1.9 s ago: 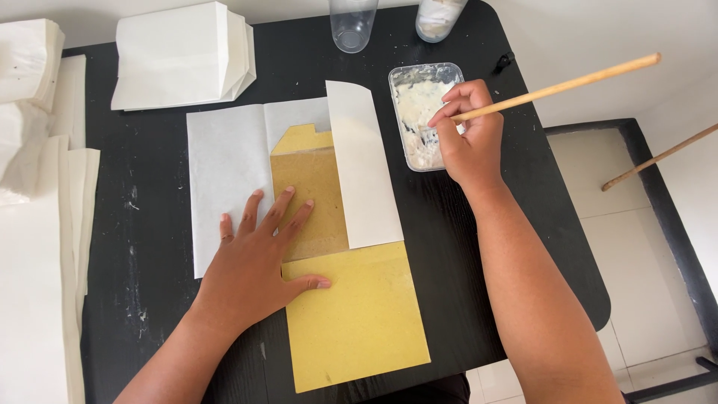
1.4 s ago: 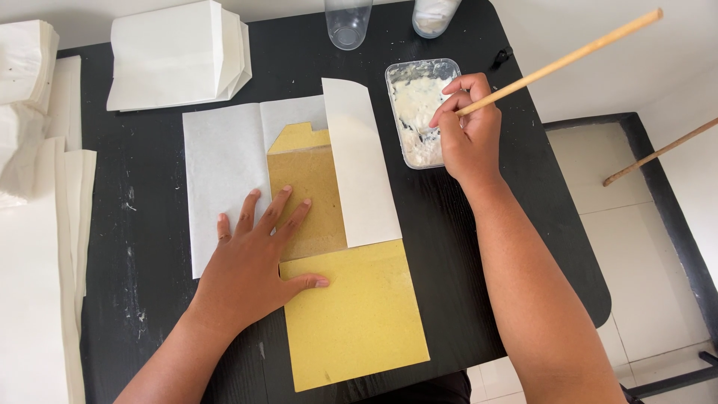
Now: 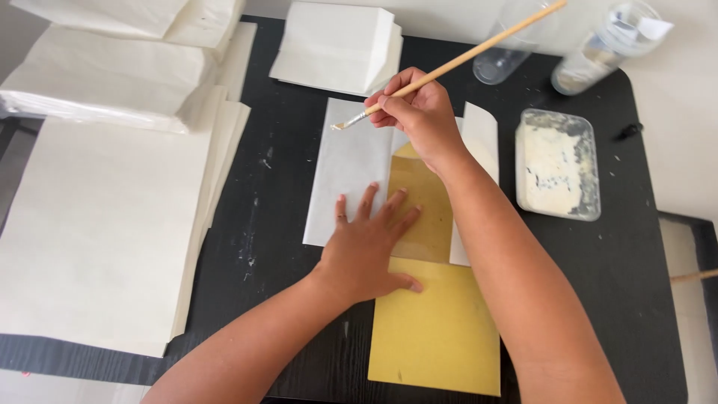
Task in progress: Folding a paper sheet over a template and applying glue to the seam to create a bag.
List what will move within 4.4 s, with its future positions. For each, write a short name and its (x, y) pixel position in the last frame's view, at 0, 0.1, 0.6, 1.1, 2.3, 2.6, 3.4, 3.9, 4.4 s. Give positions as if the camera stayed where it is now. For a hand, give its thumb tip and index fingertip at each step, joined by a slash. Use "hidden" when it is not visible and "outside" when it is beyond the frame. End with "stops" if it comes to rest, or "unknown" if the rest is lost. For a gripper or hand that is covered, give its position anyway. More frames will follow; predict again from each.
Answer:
long wooden glue brush: (449, 66) (433, 59) (435, 68) (435, 78) (431, 82) (435, 79) stops
right hand: (381, 99)/(389, 96) (368, 93)/(374, 91) (369, 94)/(373, 87) (365, 93)/(371, 88) (361, 96)/(365, 93) (361, 92)/(370, 91) (362, 94)/(371, 94) (364, 100)/(368, 96) (364, 100)/(368, 96)

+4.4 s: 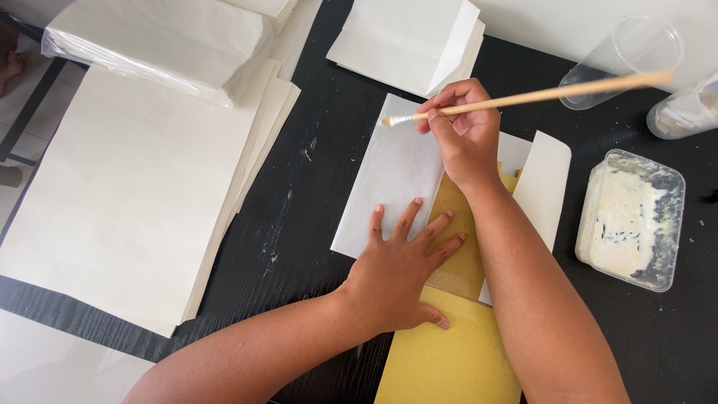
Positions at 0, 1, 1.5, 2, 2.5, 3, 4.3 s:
long wooden glue brush: (525, 99) (519, 114) (514, 98) (509, 119) (430, 179) (714, 259) (658, 255)
right hand: (429, 109)/(435, 105) (429, 101)/(434, 101) (417, 129)/(421, 121) (425, 103)/(429, 102) (356, 147)/(362, 142) outside/(694, 184) (506, 211)/(532, 182)

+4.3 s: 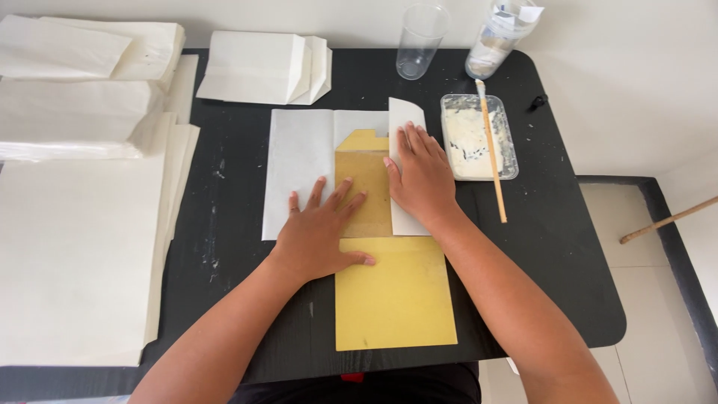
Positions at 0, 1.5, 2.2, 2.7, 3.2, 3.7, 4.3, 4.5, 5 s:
white paper sheet: (342, 172) (350, 173) (343, 168) (344, 174) (367, 170) (378, 166) stops
left hand: (371, 262)/(366, 195) (351, 128)/(326, 101) (298, 96)/(280, 109) (325, 246)/(291, 193) (331, 226)/(341, 241) (353, 223)/(359, 186) (377, 222)/(385, 207) (389, 228)/(394, 212) (408, 264)/(402, 222)
right hand: (386, 160)/(398, 134) (389, 162)/(395, 138) (391, 165)/(397, 136) (396, 162)/(398, 138) (396, 160)/(404, 134) (403, 159)/(403, 133) stops

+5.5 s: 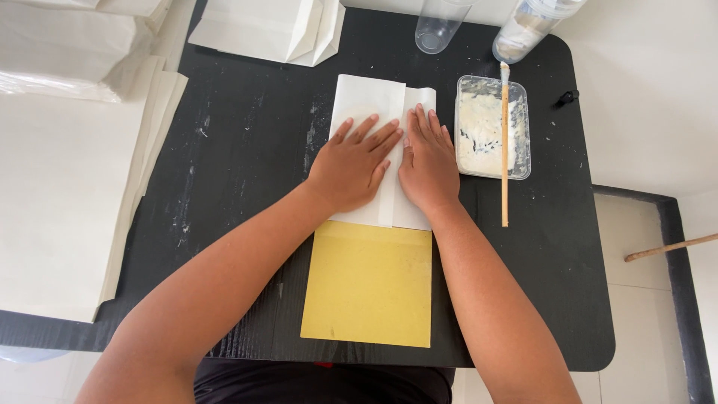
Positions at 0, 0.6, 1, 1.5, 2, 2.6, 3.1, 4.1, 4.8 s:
white paper sheet: (379, 151) (381, 153) (379, 154) (359, 194) (357, 189) (357, 191) (358, 191) (355, 191) (364, 183)
yellow cardboard template: (374, 236) (374, 236) (374, 236) (346, 284) (340, 278) (342, 275) (343, 275) (343, 275) (364, 267)
left hand: (388, 162)/(401, 133) (406, 118)/(410, 88) (388, 216)/(397, 169) (357, 283)/(369, 262) (362, 241)/(373, 193) (375, 161)/(377, 130) (374, 159)/(371, 126) (365, 154)/(356, 125) (352, 156)/(356, 132)
right hand: (407, 141)/(410, 113) (408, 142)/(413, 111) (405, 150)/(411, 110) (361, 164)/(369, 136) (388, 148)/(395, 121) (362, 185)/(387, 128) (361, 213)/(388, 151) (354, 245)/(364, 191) (393, 181)/(393, 150)

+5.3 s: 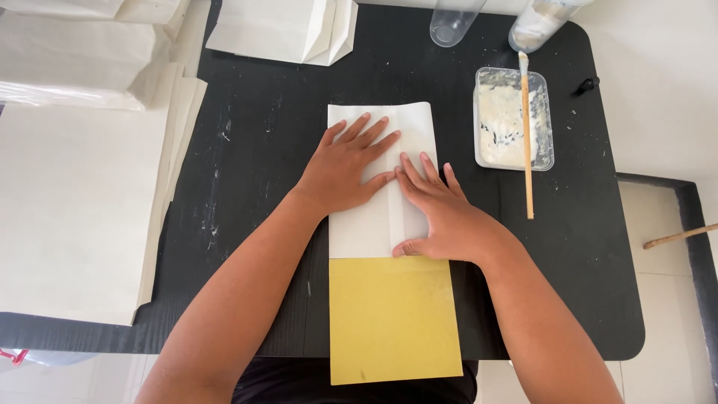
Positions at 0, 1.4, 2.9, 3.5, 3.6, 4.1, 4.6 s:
left hand: (395, 174)/(399, 136) (416, 149)/(406, 105) (410, 171)/(395, 122) (389, 260)/(398, 206) (388, 252)/(395, 195) (411, 148)/(407, 113) (388, 142)/(383, 112)
right hand: (387, 255)/(395, 173) (389, 237)/(407, 168) (412, 190)/(413, 161) (413, 186)/(407, 156) (410, 188)/(406, 157) (389, 232)/(409, 157) (383, 249)/(410, 159)

